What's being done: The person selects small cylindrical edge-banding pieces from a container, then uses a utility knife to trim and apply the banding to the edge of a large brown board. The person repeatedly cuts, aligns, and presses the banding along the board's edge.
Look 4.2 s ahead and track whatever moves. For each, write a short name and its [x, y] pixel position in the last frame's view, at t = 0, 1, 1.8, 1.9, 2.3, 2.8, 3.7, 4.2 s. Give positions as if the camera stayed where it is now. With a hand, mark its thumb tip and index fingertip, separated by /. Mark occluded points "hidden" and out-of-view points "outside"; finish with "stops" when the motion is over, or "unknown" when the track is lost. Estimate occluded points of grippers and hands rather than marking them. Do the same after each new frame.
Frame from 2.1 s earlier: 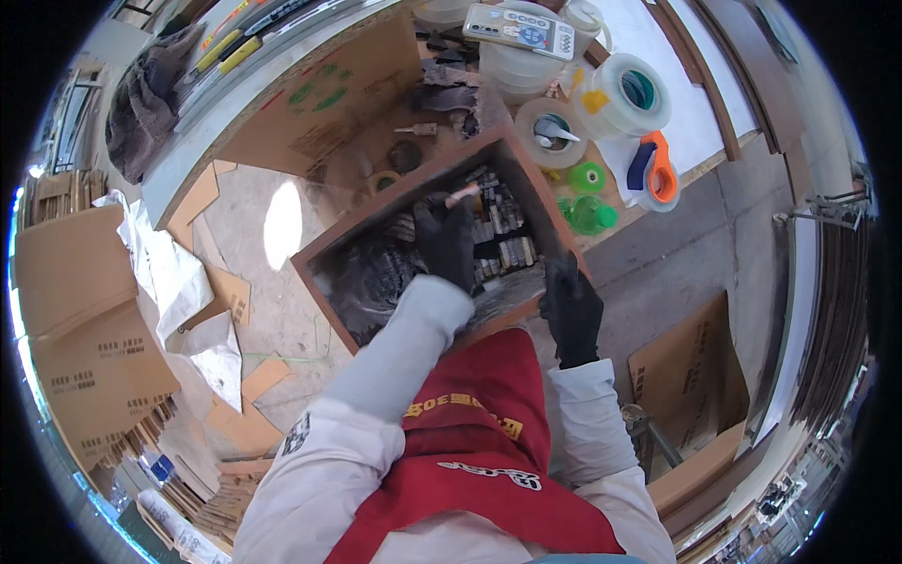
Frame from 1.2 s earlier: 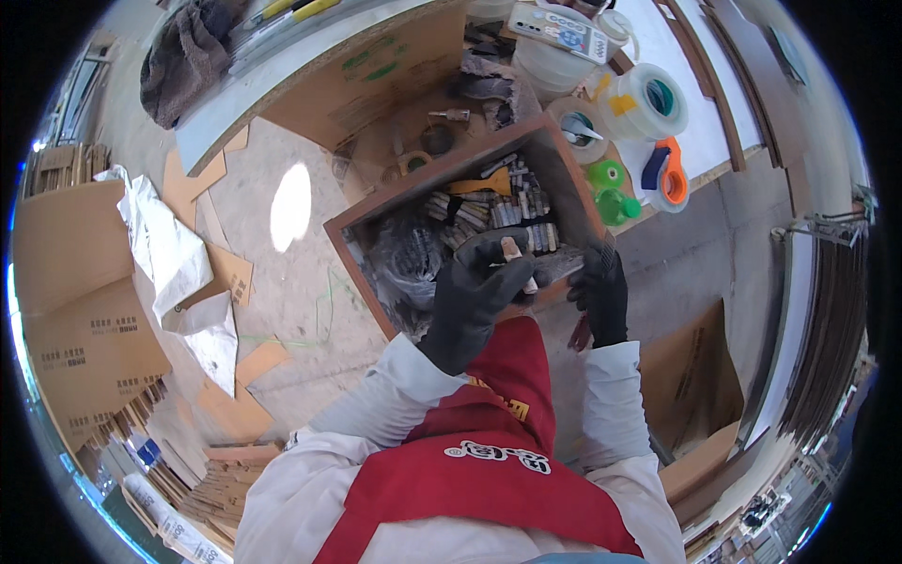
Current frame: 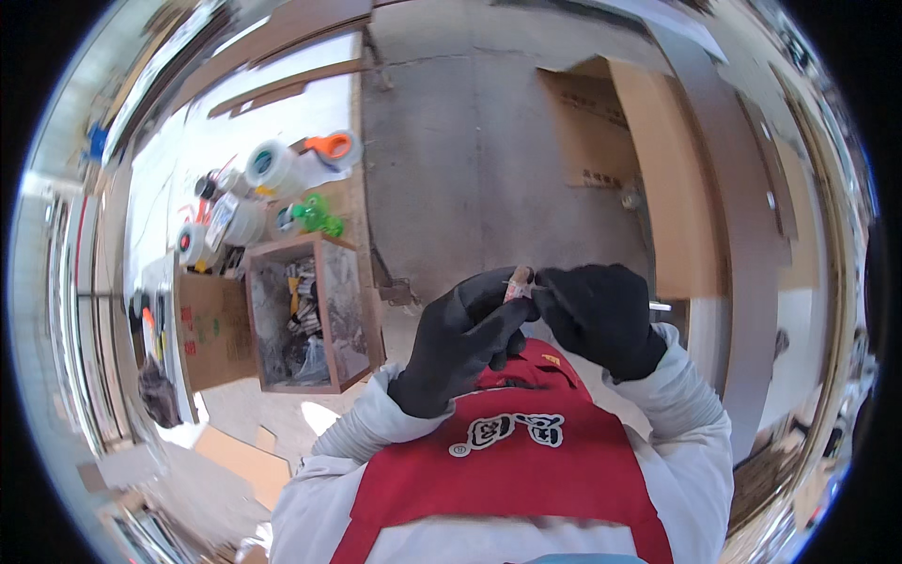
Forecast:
tan wax filler stick with pink wrapper: [517, 285] [687, 341] [686, 335] [694, 345] [703, 340] [709, 344] [688, 425] [643, 521]
metal utility knife: [592, 296] [726, 366] [701, 366] [689, 382] [650, 422] [655, 419] [687, 456] [631, 547]
left hand: [516, 299]/[521, 283] [690, 349]/[684, 337] [693, 341]/[681, 342] [700, 349]/[689, 348] [706, 341]/[702, 343] [711, 345]/[705, 347] [688, 430]/[692, 414] [646, 527]/[645, 515]
right hand: [552, 301]/[553, 279] [696, 356]/[702, 340] [689, 344]/[693, 339] [701, 343]/[697, 343] [685, 410]/[674, 404] [681, 408]/[671, 401] [681, 441]/[698, 432] [635, 531]/[648, 526]

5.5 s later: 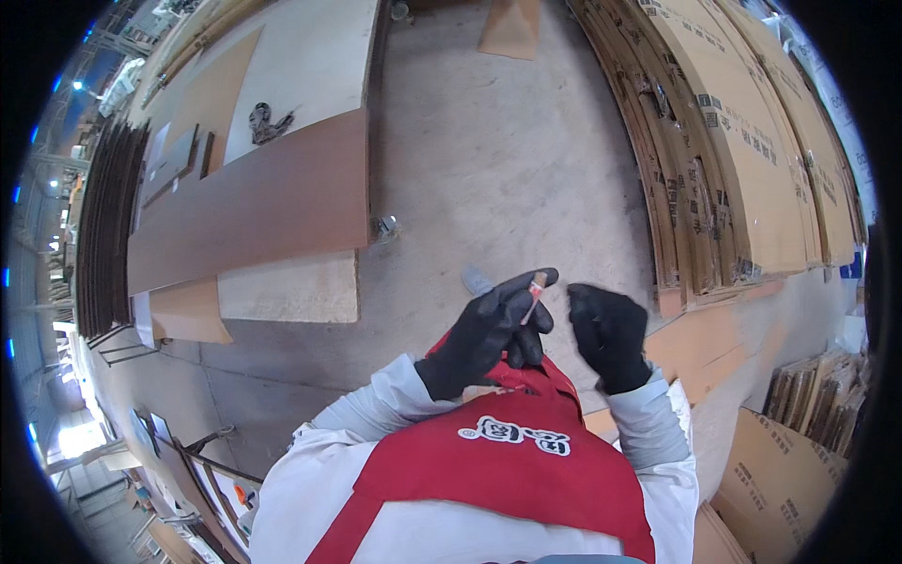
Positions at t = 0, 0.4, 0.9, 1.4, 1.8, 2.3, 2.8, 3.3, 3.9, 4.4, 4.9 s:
tan wax filler stick with pink wrapper: [534, 293] [445, 162] [397, 78] [404, 72] [404, 99] [404, 111] [407, 108] [405, 122] [423, 159] [409, 142] [395, 126]
metal utility knife: hidden [520, 139] [453, 56] [428, 46] [422, 73] [418, 78] hidden hidden [437, 84] [412, 82] [389, 80]
left hand: [534, 297]/[550, 282] [436, 158]/[465, 151] [400, 77]/[405, 73] [394, 70]/[405, 72] [399, 99]/[405, 101] [401, 110]/[405, 111] [400, 107]/[410, 106] [402, 105]/[403, 109] [420, 145]/[426, 149] [396, 118]/[403, 117] [389, 108]/[387, 115]
right hand: [573, 294]/[575, 285] [492, 152]/[495, 146] [426, 68]/[424, 61] [420, 66]/[410, 64] [418, 90]/[410, 90] [416, 96]/[409, 98] [409, 90]/[411, 96] [416, 102]/[423, 110] [412, 90]/[414, 104] [390, 95]/[377, 102] [383, 104]/[371, 107]

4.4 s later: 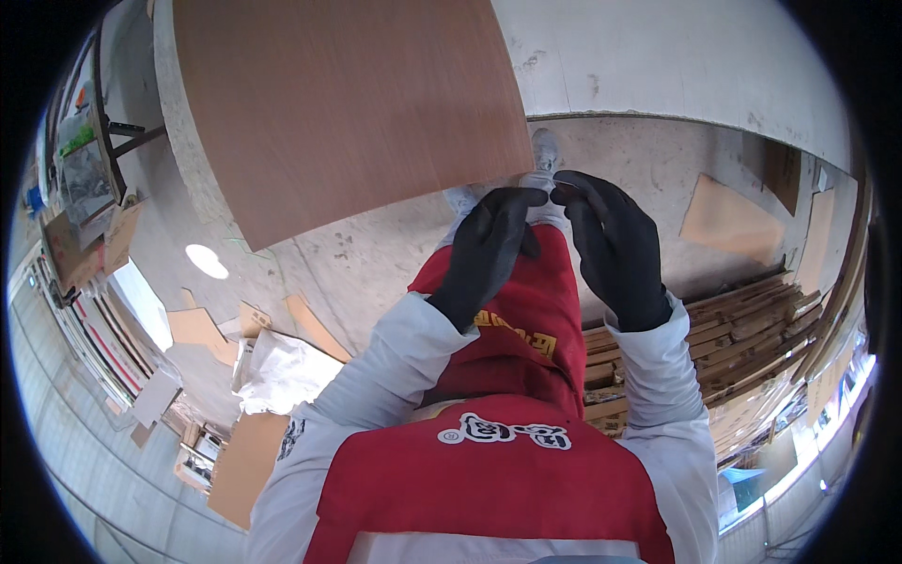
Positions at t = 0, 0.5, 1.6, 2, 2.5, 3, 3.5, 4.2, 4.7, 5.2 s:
tan wax filler stick with pink wrapper: [471, 233] [505, 209] [507, 209] [508, 209] [505, 208] [503, 194] [490, 240] [503, 249] [518, 253] [517, 259]
metal utility knife: [586, 277] [610, 222] [612, 219] [613, 220] [611, 219] [606, 205] [566, 332] [584, 306] [590, 284] [596, 291]
left hand: [526, 207]/[539, 200] [547, 198]/[540, 178] [546, 197]/[539, 184] [546, 196]/[543, 189] [545, 196]/[540, 186] [544, 178]/[548, 166] [527, 235]/[525, 230] [499, 237]/[514, 186] [524, 278]/[527, 231] [526, 278]/[526, 237]
right hand: [578, 206]/[568, 173] [559, 189]/[555, 158] [561, 191]/[556, 157] [560, 193]/[557, 158] [557, 192]/[556, 155] [590, 198]/[581, 175] [581, 258]/[555, 254] [594, 249]/[571, 240] [560, 284]/[562, 246] [558, 287]/[559, 244]

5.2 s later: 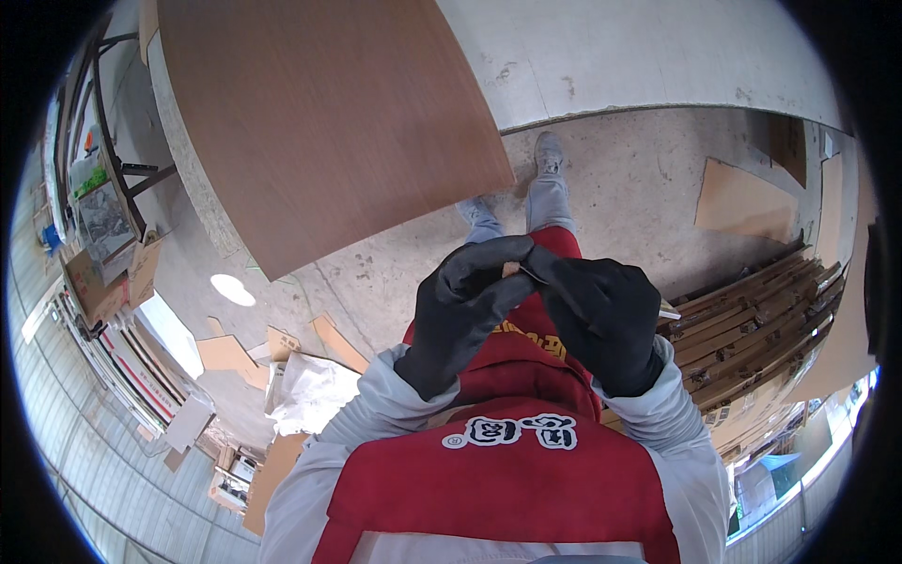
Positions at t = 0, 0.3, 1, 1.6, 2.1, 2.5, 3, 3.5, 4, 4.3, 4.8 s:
tan wax filler stick with pink wrapper: [510, 269] [512, 270] [509, 251] [510, 251] [492, 258] [504, 208] stops
metal utility knife: [588, 293] [585, 297] [572, 279] [574, 278] [578, 258] [574, 265] [566, 263] [561, 262] [577, 257] stops
left hand: [520, 287]/[517, 247] [528, 284]/[521, 248] [519, 263]/[516, 227] [516, 260]/[513, 227] [489, 245]/[496, 220] [521, 208]/[525, 183] [524, 204]/[530, 178] [521, 207]/[529, 182] [526, 205]/[532, 186] [526, 212]/[528, 180] [524, 204]/[532, 175]
right hand: [552, 293]/[544, 252] [542, 290]/[540, 254] [545, 275]/[542, 235] [541, 272]/[536, 229] [550, 249]/[546, 216] [543, 195]/[525, 200] [545, 187]/[522, 198] [540, 197]/[522, 197] [542, 192]/[528, 205] [544, 196]/[527, 203] [541, 189]/[526, 205]

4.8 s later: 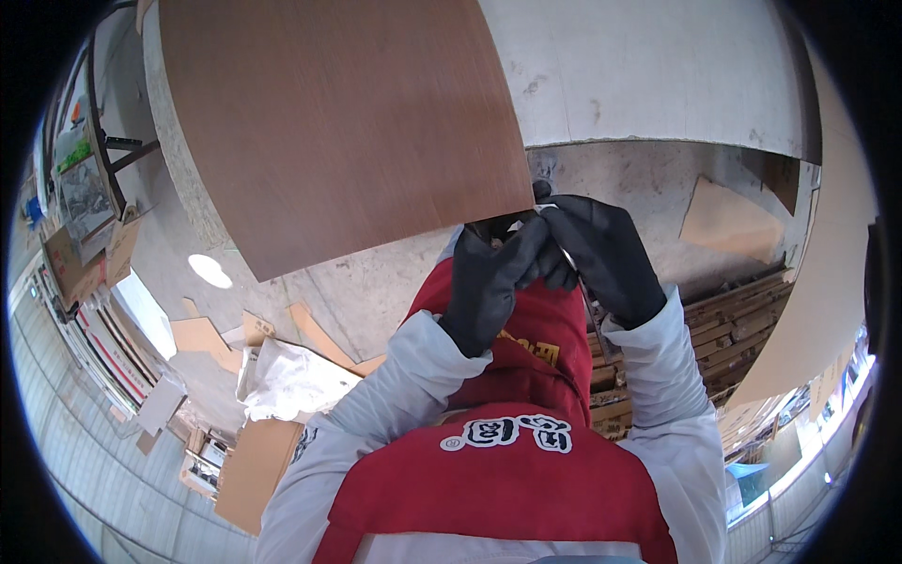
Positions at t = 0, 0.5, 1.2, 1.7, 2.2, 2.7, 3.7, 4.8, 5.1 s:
tan wax filler stick with pink wrapper: [514, 227] [515, 227] [513, 230] [337, 356] [219, 442] [157, 452] [50, 297] [71, 233] [76, 223]
metal utility knife: [582, 283] [592, 288] [604, 301] [519, 326] [412, 352] [186, 397] [47, 280] [58, 173] [59, 149]
left hand: [536, 225]/[544, 193] [537, 224]/[544, 193] [534, 229]/[541, 199] [490, 343]/[485, 287] [168, 457]/[147, 411] [156, 461]/[141, 444] [47, 297]/[44, 288] [52, 207]/[55, 198] [72, 217]/[79, 218]
right hand: [554, 211]/[535, 223] [556, 211]/[543, 233] [555, 220]/[538, 246] [507, 371]/[504, 291] [372, 334]/[340, 314] [186, 407]/[184, 379] [51, 292]/[56, 287] [60, 184]/[64, 180] [60, 160]/[66, 153]

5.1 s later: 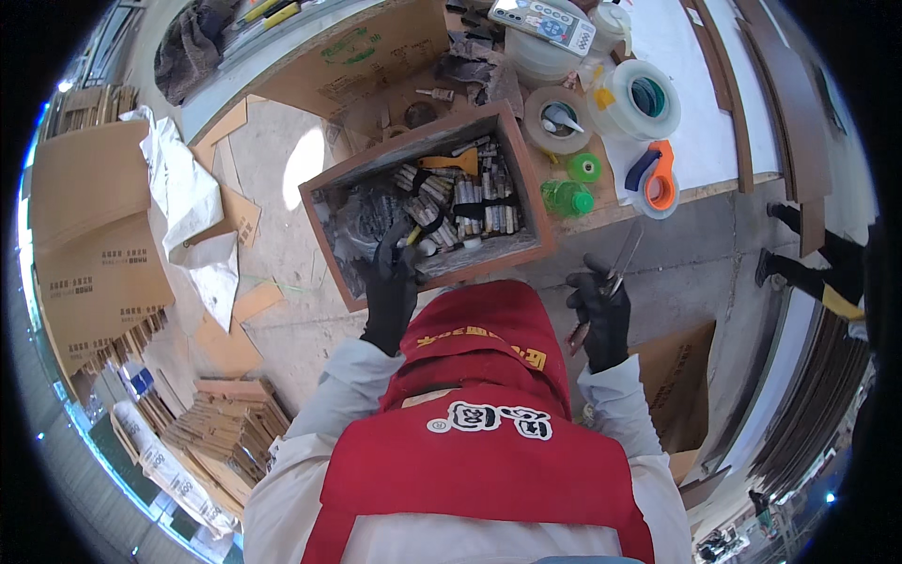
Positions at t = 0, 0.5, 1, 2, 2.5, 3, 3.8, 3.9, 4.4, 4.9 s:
metal utility knife: [609, 289] [623, 277] [631, 295] [614, 270] [558, 4] outside outside outside outside outside
gray and yellow touch-up pen: [276, 18] [276, 18] [276, 18] [276, 18] [276, 18] [276, 18] [251, 30] [340, 108] [392, 231] [392, 231]
left hand: [420, 249]/[412, 228] [483, 216]/[453, 177] [443, 225]/[419, 189] [377, 183]/[377, 168] [213, 121]/[222, 107] [213, 113]/[216, 108] [211, 115]/[222, 99] [224, 112]/[227, 89] [212, 114]/[222, 99] [217, 104]/[228, 91]
right hand: [584, 279]/[586, 261] [604, 264]/[603, 252] [614, 275]/[618, 262] [598, 242]/[607, 223] outside outside [257, 13]/outside [344, 69]/[355, 49] [310, 20]/[308, 4] [295, 1]/outside

